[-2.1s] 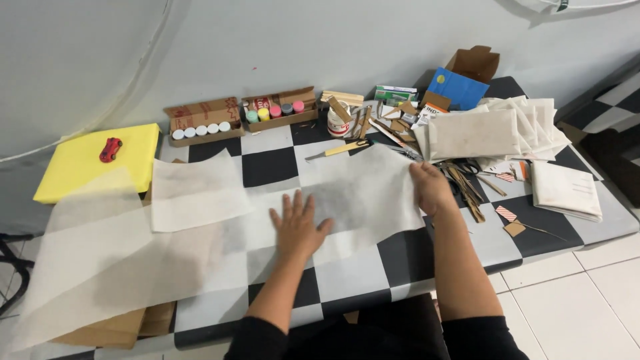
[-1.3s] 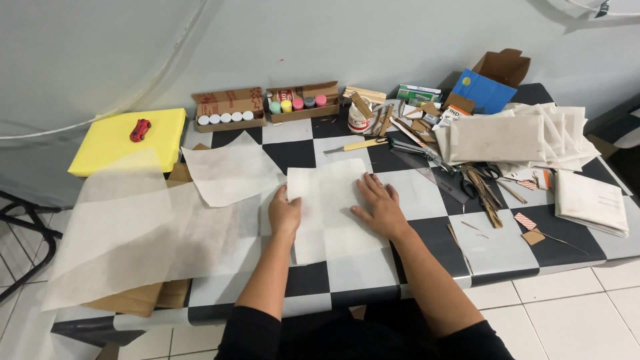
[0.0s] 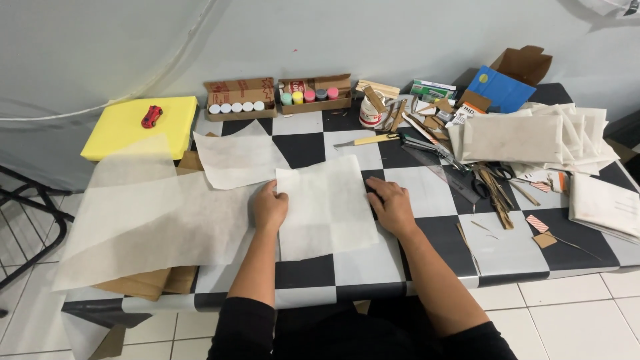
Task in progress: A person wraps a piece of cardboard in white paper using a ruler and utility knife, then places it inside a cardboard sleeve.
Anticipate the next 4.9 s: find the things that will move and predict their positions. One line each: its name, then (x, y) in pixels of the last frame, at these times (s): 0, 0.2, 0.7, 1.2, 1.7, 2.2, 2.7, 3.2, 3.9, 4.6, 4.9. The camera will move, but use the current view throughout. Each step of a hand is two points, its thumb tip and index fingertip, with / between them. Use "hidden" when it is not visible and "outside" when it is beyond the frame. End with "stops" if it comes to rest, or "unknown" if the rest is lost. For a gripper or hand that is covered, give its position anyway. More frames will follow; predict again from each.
long white paper sheet: (245, 222) (243, 223) (243, 223) (248, 219) (255, 217) (247, 217) (240, 209) (238, 202) (213, 201) (217, 192) (218, 182)
printed brown cardboard piece: hidden hidden hidden hidden hidden hidden hidden (201, 226) (182, 234) (192, 237) (216, 252)
left hand: (284, 197)/(276, 184) (284, 198)/(276, 184) (278, 202)/(265, 181) (338, 221)/(323, 189) (343, 214)/(329, 184) (344, 213)/(330, 183) (308, 206)/(297, 186) (196, 242)/(170, 219) (151, 236)/(148, 215) (160, 234)/(157, 213) (162, 235)/(160, 216)
right hand: (369, 194)/(366, 182) (358, 208)/(356, 189) (356, 212)/(353, 194) (392, 202)/(391, 184) (368, 182)/(378, 162) (370, 182)/(381, 162) (370, 173)/(387, 153) (229, 258)/(220, 252) (225, 258)/(217, 250) (222, 259)/(212, 252) (294, 259)/(283, 248)

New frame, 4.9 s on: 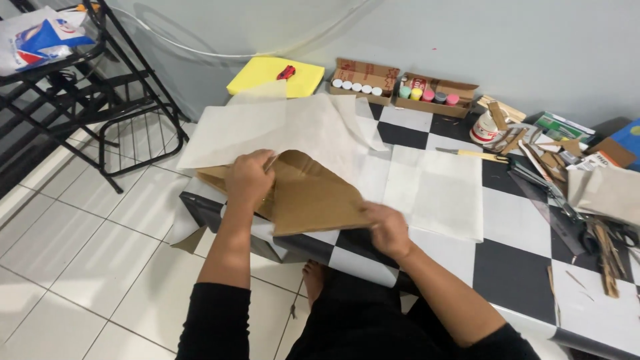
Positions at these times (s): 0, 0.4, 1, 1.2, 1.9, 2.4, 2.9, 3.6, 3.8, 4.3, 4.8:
long white paper sheet: (330, 140) (314, 154) (337, 161) stops
printed brown cardboard piece: (312, 195) (408, 157) (458, 176) (448, 185) (445, 179) (453, 180) (450, 178) (450, 178) (450, 178) (449, 165) (450, 168)
clear plastic ruler: (549, 218) (549, 218) (549, 218) (549, 218) (549, 218) (540, 217) (532, 221) (481, 179) (443, 166) stops
left hand: (269, 168)/(273, 152) (281, 191)/(281, 179) (411, 180)/(388, 153) (410, 180)/(391, 157) (412, 193)/(399, 160) (422, 209)/(411, 171) (421, 216)/(412, 174) (423, 211)/(412, 172) (419, 194)/(407, 167) (448, 193)/(438, 168) (423, 190)/(432, 174)
right hand: (374, 228)/(362, 217) (478, 184)/(473, 183) (512, 218)/(506, 214) (496, 222)/(501, 220) (465, 221)/(485, 204) (529, 236)/(544, 223) (533, 243)/(540, 230) (489, 208)/(487, 196) (435, 200)/(437, 194) (443, 182)/(449, 168) (488, 162)/(481, 149)

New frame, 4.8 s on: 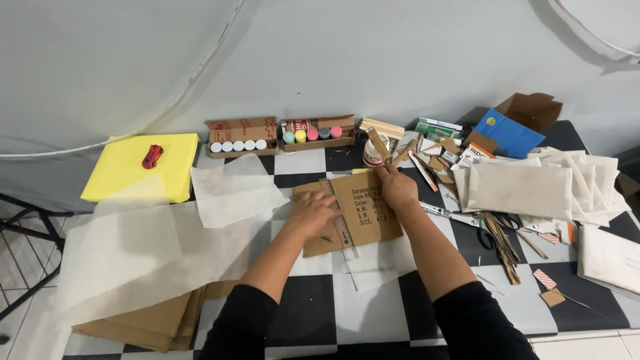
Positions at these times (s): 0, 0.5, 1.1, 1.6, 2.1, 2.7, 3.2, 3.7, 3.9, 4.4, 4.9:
clear plastic ruler: (338, 218) (348, 209) (336, 220) (339, 209) stops
yellow utility knife: (368, 171) (389, 176) (374, 208) (364, 191) (364, 190) (365, 190) (373, 180) (345, 197) (342, 195) (342, 199) (356, 223)
left hand: (335, 241)/(340, 218) (336, 223)/(338, 216) (347, 238)/(330, 207) (351, 228)/(331, 191) (351, 231)/(330, 193) (350, 231)/(331, 193) (352, 232)/(331, 193) (344, 232)/(331, 193) (338, 233)/(332, 192) (350, 232)/(331, 193) (353, 230)/(331, 192)
right hand: (387, 180)/(378, 168) (402, 186)/(403, 177) (383, 225)/(385, 220) (376, 201)/(378, 197) (377, 202)/(378, 196) (378, 202)/(378, 196) (371, 204)/(380, 186) (352, 217)/(351, 211) (348, 214)/(351, 218) (347, 212)/(356, 225) (373, 240)/(375, 252)

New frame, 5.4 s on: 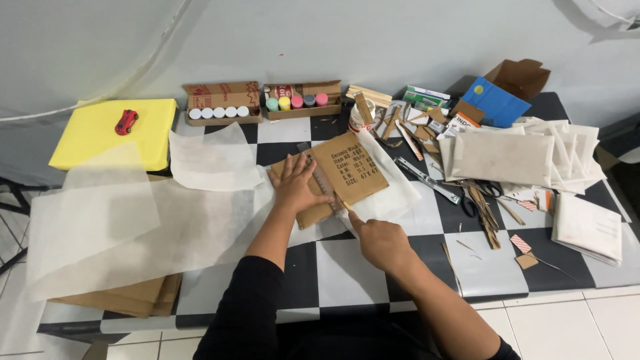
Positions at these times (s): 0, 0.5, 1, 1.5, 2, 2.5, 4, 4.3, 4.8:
yellow utility knife: (348, 210) (355, 222) (335, 174) (320, 164) (326, 176) (351, 216) (324, 166) (344, 205) (360, 219)
right hand: (371, 232)/(356, 217) (379, 248)/(362, 230) (345, 192)/(340, 183) (332, 181)/(334, 189) (335, 192)/(337, 198) (373, 242)/(358, 225) (334, 181)/(336, 188) (364, 224)/(350, 212) (382, 242)/(371, 230)

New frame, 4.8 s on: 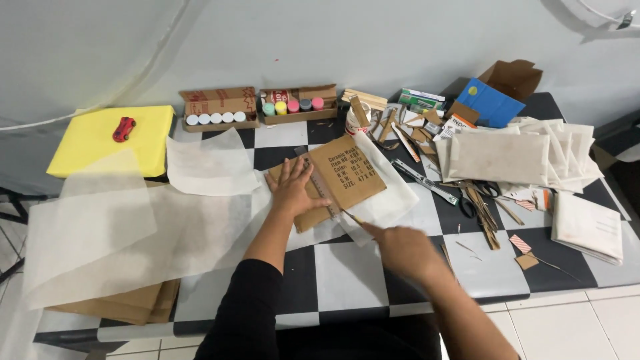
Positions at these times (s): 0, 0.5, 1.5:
yellow utility knife: (360, 222) (320, 167) (353, 226)
right hand: (383, 245)/(371, 232) (333, 188)/(337, 192) (378, 253)/(360, 233)

